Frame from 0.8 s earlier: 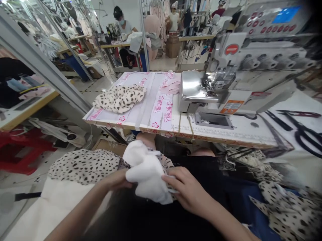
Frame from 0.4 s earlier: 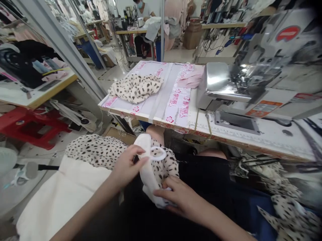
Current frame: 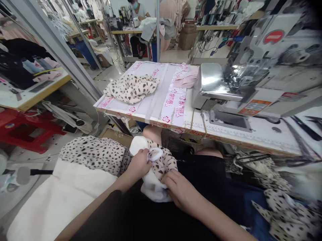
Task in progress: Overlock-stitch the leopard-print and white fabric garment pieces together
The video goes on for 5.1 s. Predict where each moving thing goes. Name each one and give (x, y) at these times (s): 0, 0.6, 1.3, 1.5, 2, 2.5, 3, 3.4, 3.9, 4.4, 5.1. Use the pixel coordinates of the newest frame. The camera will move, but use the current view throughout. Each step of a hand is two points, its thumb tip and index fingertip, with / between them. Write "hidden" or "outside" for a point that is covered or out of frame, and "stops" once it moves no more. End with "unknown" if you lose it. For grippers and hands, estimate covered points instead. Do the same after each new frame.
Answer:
white and leopard-print fleece hood with ears: (154, 168) (156, 167) (167, 155) (185, 143) (231, 178) (177, 176) (182, 175) (177, 158) (173, 165) (174, 168) (172, 169)
left hand: (148, 160)/(149, 152) (149, 152)/(149, 153) (162, 142)/(166, 127) (155, 137)/(149, 127) (180, 164)/(183, 164) (133, 170)/(135, 168) (164, 170)/(165, 168) (161, 141)/(163, 138) (151, 139)/(155, 141) (158, 148)/(160, 148) (157, 155)/(160, 152)
right hand: (169, 187)/(162, 186) (169, 180)/(165, 181) (178, 147)/(183, 148) (208, 119)/(213, 123) (304, 196)/(289, 177) (228, 202)/(222, 201) (203, 168)/(204, 170) (221, 155)/(216, 161) (211, 160)/(200, 162) (214, 178)/(201, 171) (214, 187)/(200, 175)

